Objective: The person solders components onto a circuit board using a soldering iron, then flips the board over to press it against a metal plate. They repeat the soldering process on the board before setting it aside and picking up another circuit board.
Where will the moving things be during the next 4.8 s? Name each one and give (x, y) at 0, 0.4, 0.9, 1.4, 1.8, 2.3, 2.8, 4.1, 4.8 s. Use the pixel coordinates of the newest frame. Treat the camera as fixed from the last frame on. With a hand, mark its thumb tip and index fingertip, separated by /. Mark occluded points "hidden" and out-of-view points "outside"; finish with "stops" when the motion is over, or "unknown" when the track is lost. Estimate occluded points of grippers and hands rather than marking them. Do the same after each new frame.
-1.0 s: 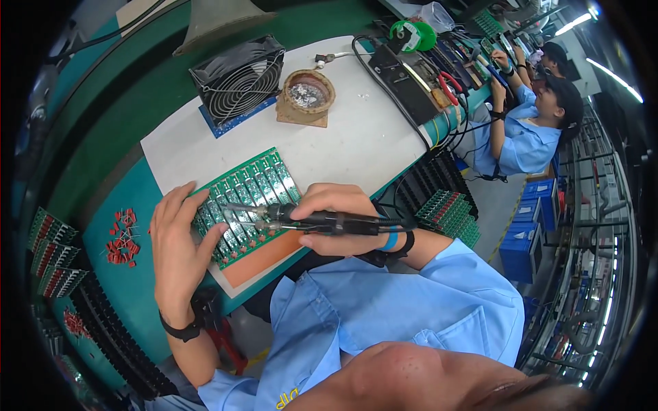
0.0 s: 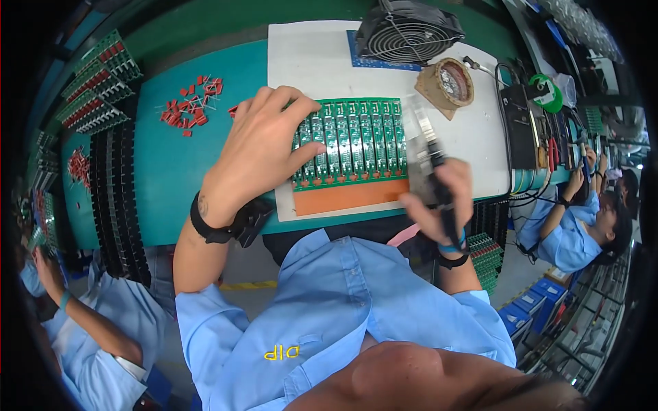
black soldering iron: (436, 175) (448, 183) (393, 173) (393, 171) (393, 172) (468, 162) (393, 181) (398, 169) (474, 143)
left hand: (312, 148)/(312, 112) (310, 148)/(310, 110) (301, 149)/(302, 111) (302, 146)/(303, 112) (302, 148)/(303, 110) (297, 147)/(298, 111) (290, 149)/(289, 109) (303, 150)/(298, 113) (299, 147)/(296, 107)
right hand: (408, 191)/(442, 164) (437, 194)/(459, 159) (380, 191)/(384, 160) (379, 190)/(382, 159) (379, 190)/(381, 160) (437, 165)/(457, 140) (380, 199)/(387, 163) (379, 184)/(384, 155) (462, 148)/(475, 127)

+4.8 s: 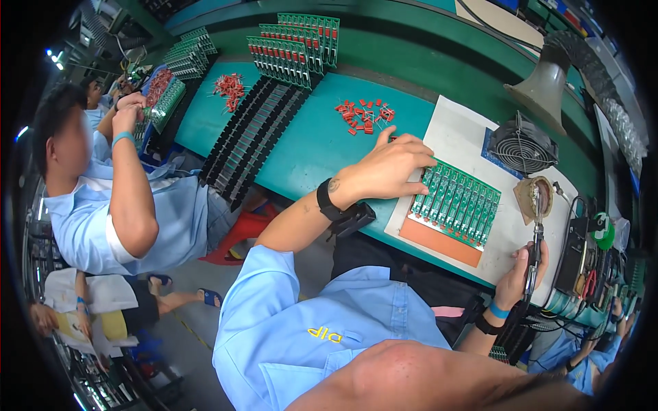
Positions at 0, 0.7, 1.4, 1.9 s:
black soldering iron: (536, 250) (522, 257) (516, 261) (507, 268)
orange rectangular pad: (440, 242) (415, 230) (414, 205) (409, 199)
left hand: (420, 191)/(432, 162) (444, 291)/(471, 271) (406, 275)/(423, 254) (404, 245)/(411, 229)
right hand: (525, 250)/(541, 238) (514, 252)/(527, 242) (505, 254)/(521, 242) (494, 267)/(509, 250)

